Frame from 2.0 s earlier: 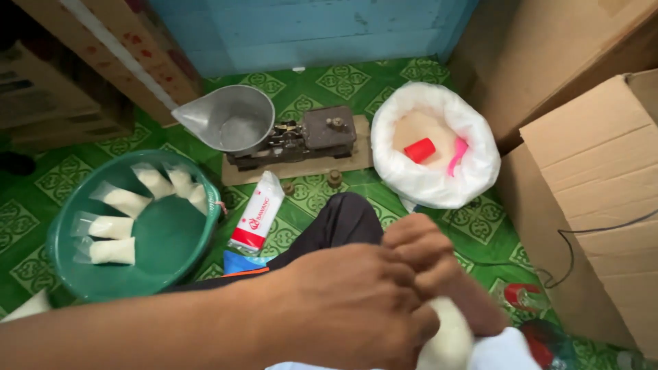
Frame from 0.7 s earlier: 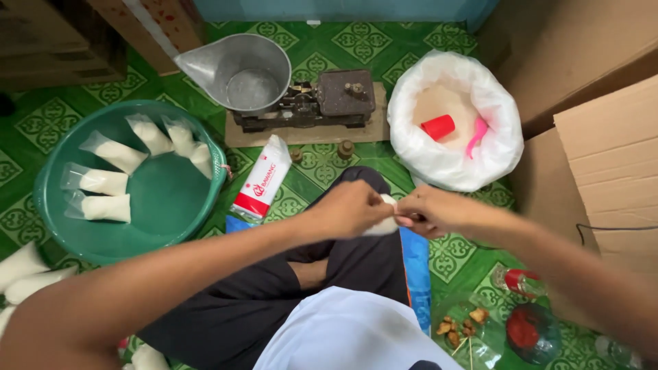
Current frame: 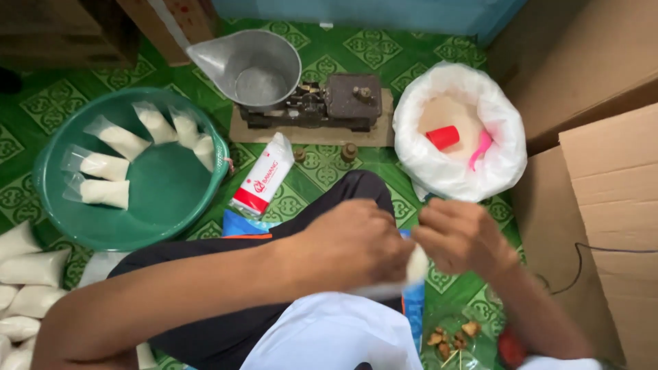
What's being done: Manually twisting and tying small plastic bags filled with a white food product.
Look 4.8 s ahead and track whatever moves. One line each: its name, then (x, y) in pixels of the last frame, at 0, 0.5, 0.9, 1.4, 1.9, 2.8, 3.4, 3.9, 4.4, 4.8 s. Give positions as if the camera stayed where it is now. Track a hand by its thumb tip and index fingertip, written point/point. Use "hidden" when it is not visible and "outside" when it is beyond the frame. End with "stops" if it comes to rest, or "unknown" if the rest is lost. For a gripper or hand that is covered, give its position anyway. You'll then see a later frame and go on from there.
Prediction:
small plastic bag of white food product: (413, 267) (391, 218) (386, 221) (385, 218) (388, 218) (388, 215) stops
left hand: (406, 263)/(388, 257) (384, 215)/(381, 229) (379, 212)/(389, 221) (382, 214)/(390, 210) (391, 215)/(392, 212) (390, 213)/(386, 197) (392, 215)/(387, 204) (396, 213)/(397, 209) (383, 205)/(377, 210) (386, 214)/(376, 208)
right hand: (417, 238)/(425, 240) (406, 214)/(411, 231) (406, 215)/(395, 225) (394, 220)/(389, 213) (389, 212)/(393, 209) (395, 209)/(390, 215) (395, 214)/(397, 219) (391, 213)/(394, 216) (401, 209)/(405, 218) (398, 210)/(401, 212)

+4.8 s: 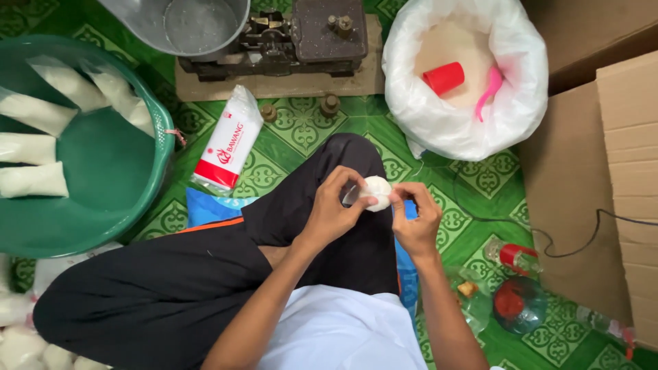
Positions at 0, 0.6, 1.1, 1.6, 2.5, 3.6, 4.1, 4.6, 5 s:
left hand: (375, 196)/(362, 188) (378, 197)/(373, 204) (373, 201)/(370, 215) (374, 193)/(371, 203) (387, 183)/(384, 167) (380, 182)/(384, 151) (384, 188)/(386, 153) (373, 187)/(388, 176) (378, 185)/(380, 183)
right hand: (390, 191)/(393, 192) (385, 191)/(394, 193) (390, 185)/(395, 190) (387, 189)/(393, 192) (386, 180)/(389, 175) (388, 175)/(386, 185) (387, 181)/(386, 183) (382, 190)/(386, 190) (384, 194)/(387, 194)

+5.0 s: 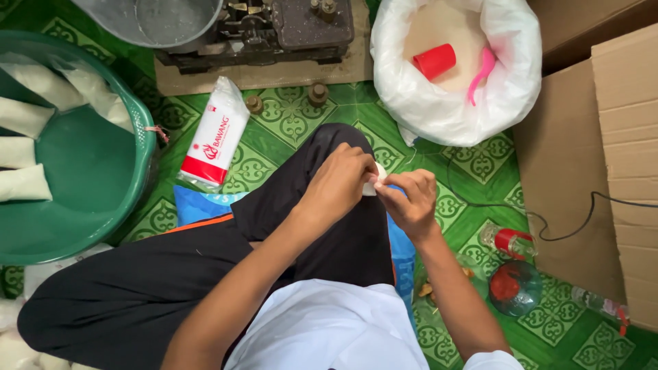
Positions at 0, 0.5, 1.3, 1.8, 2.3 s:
small plastic bag of white food product: (373, 180) (371, 179) (376, 179) (372, 171) (337, 202)
left hand: (369, 178)/(371, 176) (366, 169)/(364, 170) (374, 165)/(368, 165) (352, 169)/(351, 160) (326, 243)/(296, 214)
right hand: (375, 187)/(378, 188) (373, 178)/(378, 183) (379, 177)/(382, 185) (353, 189)/(384, 159) (365, 187)/(323, 195)

